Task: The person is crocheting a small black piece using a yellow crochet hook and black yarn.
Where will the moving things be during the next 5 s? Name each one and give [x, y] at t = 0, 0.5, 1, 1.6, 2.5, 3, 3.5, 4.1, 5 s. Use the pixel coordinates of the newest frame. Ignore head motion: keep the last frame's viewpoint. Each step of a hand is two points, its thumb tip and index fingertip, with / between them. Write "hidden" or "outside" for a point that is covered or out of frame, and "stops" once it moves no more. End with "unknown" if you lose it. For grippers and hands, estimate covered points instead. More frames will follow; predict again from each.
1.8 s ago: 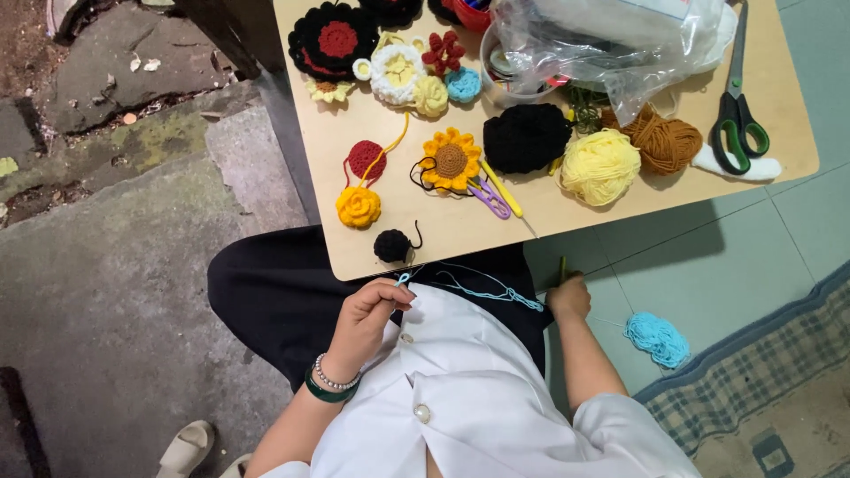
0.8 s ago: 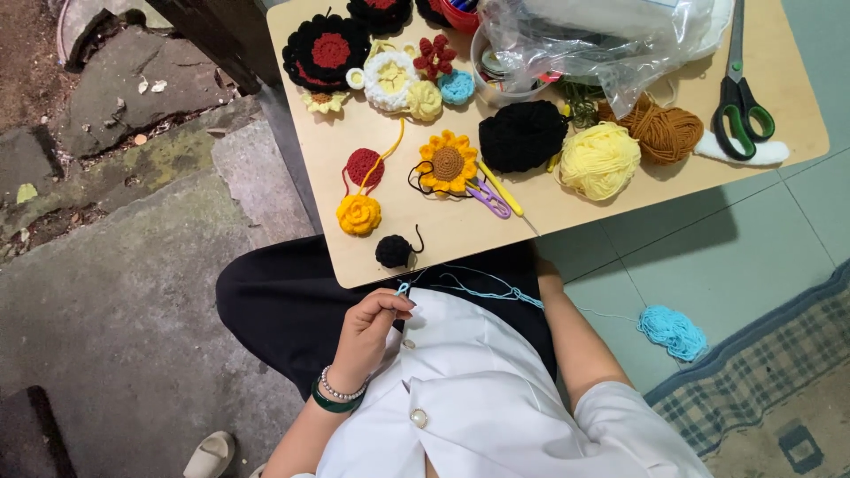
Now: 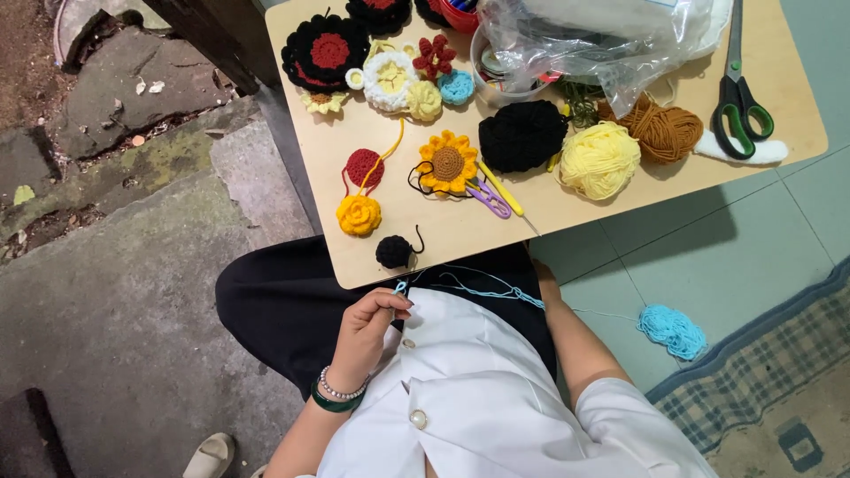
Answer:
small black crochet piece: [393, 251] [393, 251] [393, 251] [393, 251] [393, 251] [388, 259] [403, 270] [412, 264] [403, 265]
yellow crochet hook: hidden hidden hidden hidden [429, 277] [514, 286] [454, 291] stops
light blue yarn strand: [401, 288] [400, 288] [398, 291] [398, 289] [399, 299] [480, 299] [418, 311] [415, 307] [410, 300]
left hand: [391, 308]/[407, 308] [391, 307]/[408, 307] [387, 310]/[403, 311] [387, 310]/[403, 310] [382, 308]/[381, 313] [381, 280]/[383, 244] [409, 294]/[389, 255] [400, 296]/[382, 249] [405, 309]/[398, 298]
right hand: [518, 271]/[521, 263] [522, 274]/[525, 264] [539, 244]/[536, 237] [532, 246]/[532, 237] [401, 298]/[401, 294] [482, 298]/[479, 295] [417, 308]/[414, 305] [416, 306]/[414, 297] [414, 298]/[411, 293]

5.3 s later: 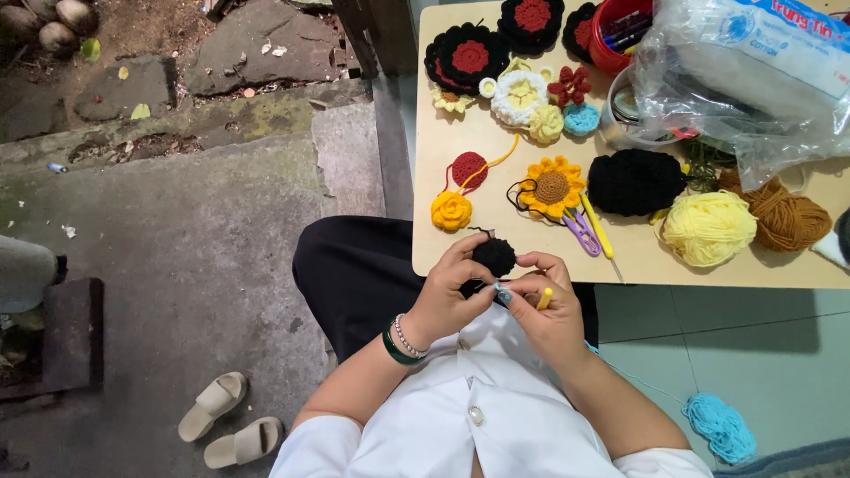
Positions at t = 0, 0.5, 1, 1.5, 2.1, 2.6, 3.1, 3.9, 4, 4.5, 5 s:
small black crochet piece: [493, 258] [507, 269] [499, 267] [499, 271] [504, 284] [502, 281] [508, 291] [504, 290] stops
yellow crochet hook: [545, 299] [594, 300] [578, 316] [565, 328] [554, 338] [559, 338] [554, 347] [543, 355] stops
light blue yarn strand: [501, 291] [486, 279] [481, 271] [479, 268] [483, 273] stops
left hand: [493, 286]/[494, 280] [492, 288]/[485, 285] [484, 279]/[474, 277] [486, 278]/[474, 280] [490, 281]/[476, 282] [487, 284]/[475, 283] [493, 286]/[481, 288] [486, 288]/[473, 294] stops
right hand: [506, 292]/[504, 282] [637, 300]/[559, 282] [547, 294]/[550, 294] [533, 302]/[534, 300] [531, 317]/[531, 311] [531, 315]/[535, 307] [533, 331]/[526, 322] [522, 343]/[522, 331] [522, 343]/[523, 333] [518, 339]/[520, 332] [517, 335]/[519, 328]

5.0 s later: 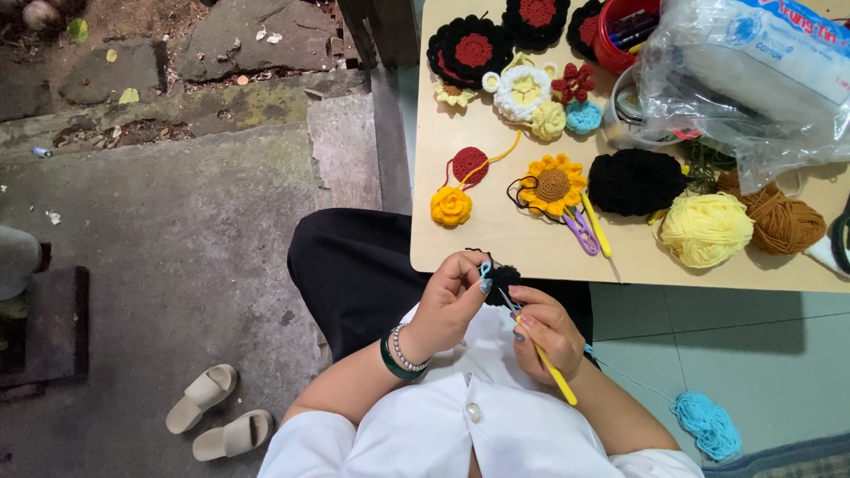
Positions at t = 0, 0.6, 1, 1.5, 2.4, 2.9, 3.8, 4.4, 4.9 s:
small black crochet piece: [502, 283] [505, 290] [508, 291] [507, 283] [499, 288] [496, 290] [479, 297] stops
yellow crochet hook: [542, 352] [541, 350] [548, 340] [564, 319] [556, 321] [555, 298] [559, 315] [558, 333] [548, 347]
light blue yarn strand: [485, 271] [488, 275] [493, 276] [494, 279] [490, 286] stops
left hand: [483, 281]/[473, 287] [491, 283]/[478, 290] [492, 287]/[482, 292] [483, 283]/[483, 286] [481, 286]/[479, 290] [481, 284]/[478, 287] [498, 309]/[486, 286] [486, 301]/[487, 284] [482, 300]/[490, 283]
right hand: [518, 332]/[521, 324] [519, 336]/[523, 323] [525, 325]/[526, 317] [548, 304]/[541, 300] [535, 310]/[529, 305] [546, 294]/[536, 293] [538, 312]/[530, 306] [530, 322]/[525, 314] [520, 334]/[516, 322]

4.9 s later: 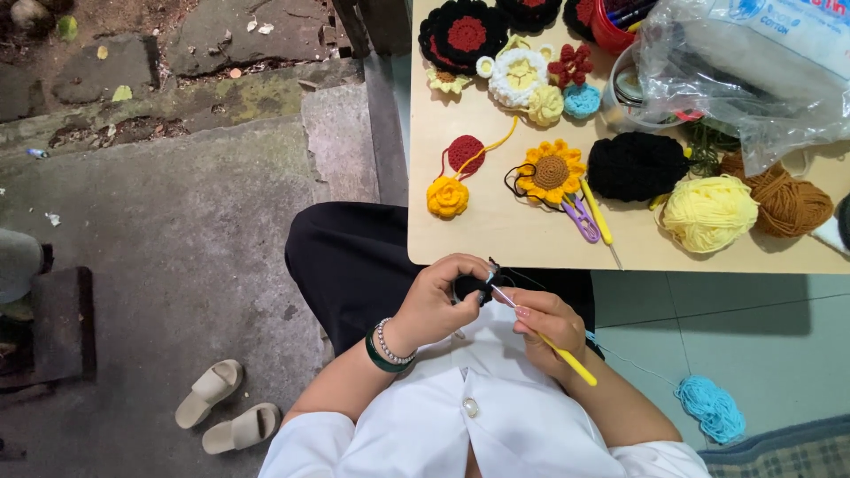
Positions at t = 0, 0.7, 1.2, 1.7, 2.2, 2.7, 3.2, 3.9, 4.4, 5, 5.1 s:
small black crochet piece: [471, 288] [470, 291] [471, 290] [475, 285] [478, 286] [478, 277] [479, 276] [482, 274] [478, 276] [481, 270] [479, 268]
yellow crochet hook: [547, 340] [548, 344] [548, 339] [559, 326] [558, 334] [545, 343] [593, 345] [509, 314] [520, 317] [610, 261] [603, 265]
light blue yarn strand: [490, 279] [489, 284] [488, 282] [484, 280] [485, 277] [477, 271] [483, 271] [488, 276] [489, 280] [474, 254] [472, 253]
left hand: [479, 293]/[487, 275] [475, 294]/[487, 282] [472, 292]/[484, 280] [480, 292]/[478, 278] [483, 290]/[477, 278] [481, 285]/[471, 277] [488, 289]/[475, 274] [494, 288]/[477, 276] [487, 284]/[480, 263] [475, 267]/[476, 241] [475, 267]/[474, 244]
right hand: [518, 327]/[514, 315] [523, 332]/[520, 321] [524, 324]/[516, 315] [536, 312]/[527, 306] [531, 314]/[526, 309] [525, 328]/[520, 313] [570, 311]/[554, 309] [510, 282]/[503, 275] [500, 292]/[500, 278] [627, 239]/[579, 249] [593, 241]/[570, 247]

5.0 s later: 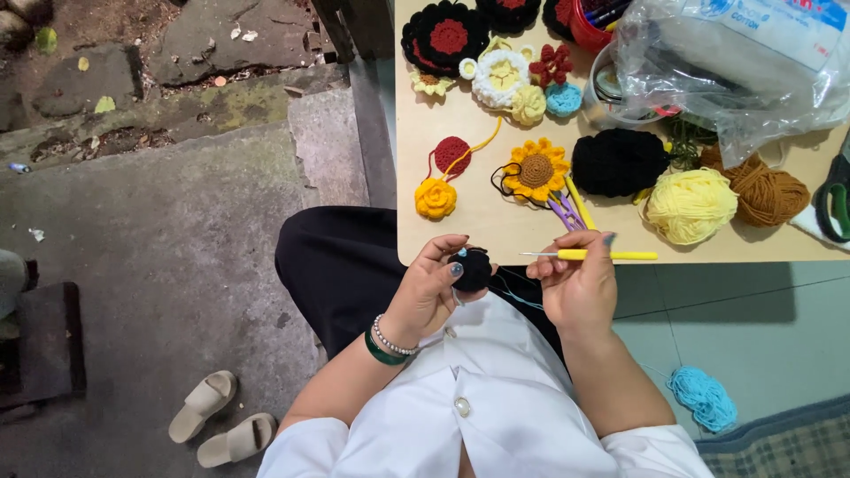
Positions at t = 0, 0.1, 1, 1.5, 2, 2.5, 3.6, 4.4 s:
small black crochet piece: [470, 270] [468, 268] [457, 264] [435, 265] [438, 265] [462, 288] [470, 271] [466, 269]
yellow crochet hook: [591, 255] [584, 259] [469, 222] [469, 222] [469, 222] [469, 222] [469, 222] [486, 201]
yellow crochet hook: [580, 204] [580, 204] [587, 200] [544, 253] [525, 258] [508, 217] [500, 215] [500, 215]
light blue yarn strand: [462, 254] [460, 253] [449, 252] [425, 253] [427, 253] [455, 277] [467, 259] [464, 259]
left hand: [464, 267]/[464, 241] [463, 267]/[462, 244] [450, 258]/[450, 247] [425, 258]/[428, 247] [428, 258]/[429, 247] [460, 284]/[461, 270] [468, 266]/[470, 250] [466, 264]/[468, 250]
right hand: [611, 234]/[565, 246] [578, 237]/[557, 244] [590, 223]/[602, 214] [538, 262]/[538, 254] [523, 271]/[521, 264] [513, 230]/[521, 215] [613, 218]/[619, 213] [486, 230]/[490, 206]

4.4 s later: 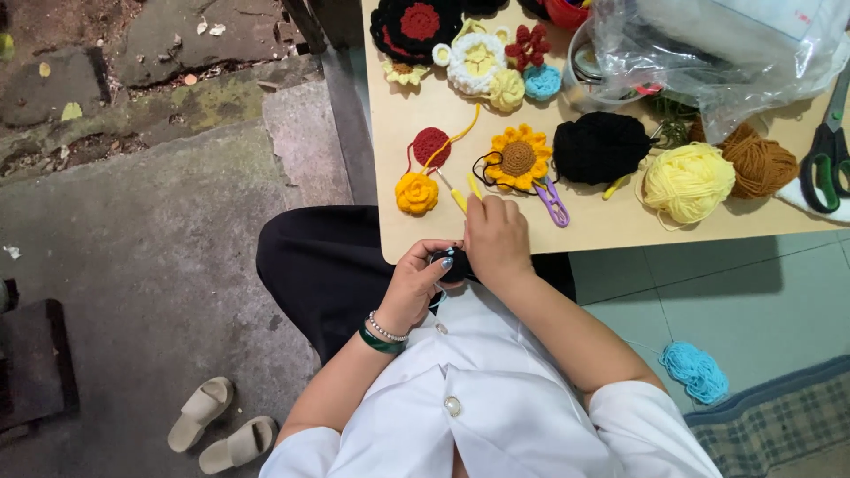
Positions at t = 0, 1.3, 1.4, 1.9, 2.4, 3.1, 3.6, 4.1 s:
small black crochet piece: [452, 264] [489, 247] [496, 237] [492, 246] [470, 259] [471, 286] [476, 275] [472, 277]
yellow crochet hook: [460, 200] [502, 233] [512, 234] [503, 272] [469, 295] [475, 317] [557, 345] [527, 352]
light blue yarn strand: [449, 254] [482, 252] [483, 241] [457, 244] [444, 240] [453, 251] [449, 248] [447, 256]
left hand: [451, 259]/[452, 245] [476, 284]/[459, 247] [472, 298]/[472, 283] [471, 288]/[449, 204] [482, 284]/[450, 212] [492, 308]/[474, 227] [485, 296]/[465, 226] [487, 296]/[460, 229]
right hand: [470, 222]/[472, 198] [481, 272]/[488, 211] [486, 260]/[497, 201] [481, 265]/[488, 211] [492, 270]/[470, 227] [484, 275]/[486, 258] [552, 280]/[541, 270] [532, 300]/[518, 284]

